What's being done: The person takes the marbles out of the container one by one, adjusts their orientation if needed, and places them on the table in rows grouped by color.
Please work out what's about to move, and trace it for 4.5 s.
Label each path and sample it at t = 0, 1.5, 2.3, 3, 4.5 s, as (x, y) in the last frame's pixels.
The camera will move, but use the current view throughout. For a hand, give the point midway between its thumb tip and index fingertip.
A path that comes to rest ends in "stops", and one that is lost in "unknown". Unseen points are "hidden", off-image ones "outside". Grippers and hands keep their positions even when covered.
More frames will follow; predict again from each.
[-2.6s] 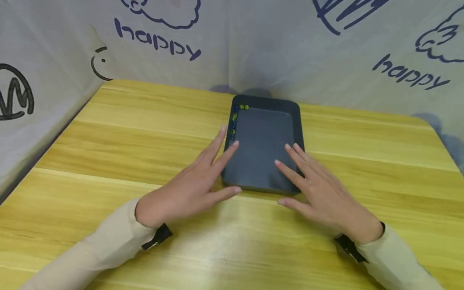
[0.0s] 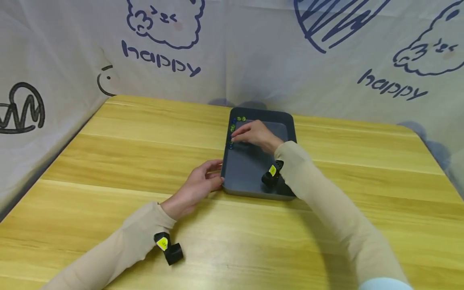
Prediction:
green glass marble: (231, 147) (232, 149) (232, 147) (234, 140) (249, 128)
right hand: (230, 139) (229, 147) (230, 146) (233, 139) (247, 129)

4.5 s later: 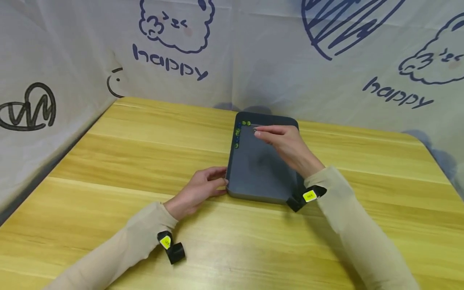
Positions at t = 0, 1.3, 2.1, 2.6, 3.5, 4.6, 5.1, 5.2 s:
green glass marble: (255, 130) (258, 147) (234, 186) (226, 211) stops
right hand: (253, 132) (255, 148) (233, 185) (225, 205) (225, 211) stops

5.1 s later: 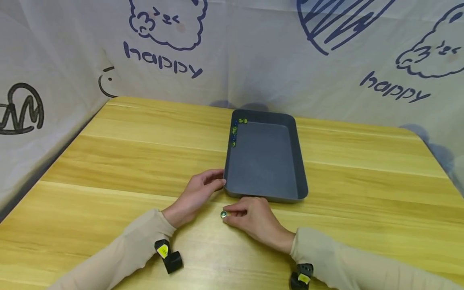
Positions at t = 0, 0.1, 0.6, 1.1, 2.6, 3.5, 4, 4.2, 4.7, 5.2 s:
right hand: (222, 210) (222, 210) (225, 215) (231, 215) (259, 159) (265, 135) (251, 124) (248, 123) (236, 125) (234, 130)

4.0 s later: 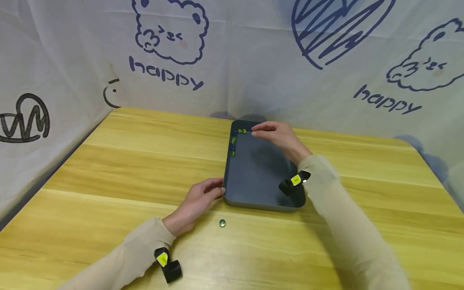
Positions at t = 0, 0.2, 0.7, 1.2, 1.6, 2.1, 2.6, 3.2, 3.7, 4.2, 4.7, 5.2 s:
blue glass marble: (233, 148) (233, 148) (233, 148) (233, 148) (233, 148) (234, 148) (233, 149) (233, 148) (234, 144) (236, 139) (237, 138) (238, 133)
right hand: (250, 133) (247, 132) (235, 134) (233, 139) (232, 145) (232, 148) (232, 149) (231, 149) (232, 144) (235, 139) (236, 138) (236, 134)

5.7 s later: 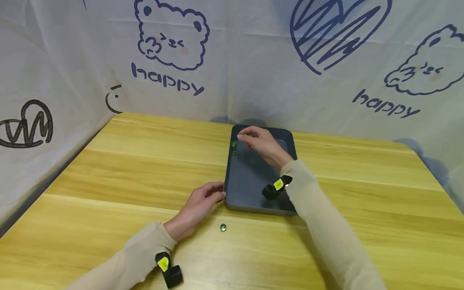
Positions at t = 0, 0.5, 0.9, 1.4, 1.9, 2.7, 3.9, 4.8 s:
blue glass marble: (238, 135) (242, 139) (244, 148) (252, 151) (260, 158) (261, 177) (252, 184) (247, 206)
right hand: (236, 136) (240, 141) (242, 149) (250, 153) (257, 159) (259, 176) (249, 183) (244, 203)

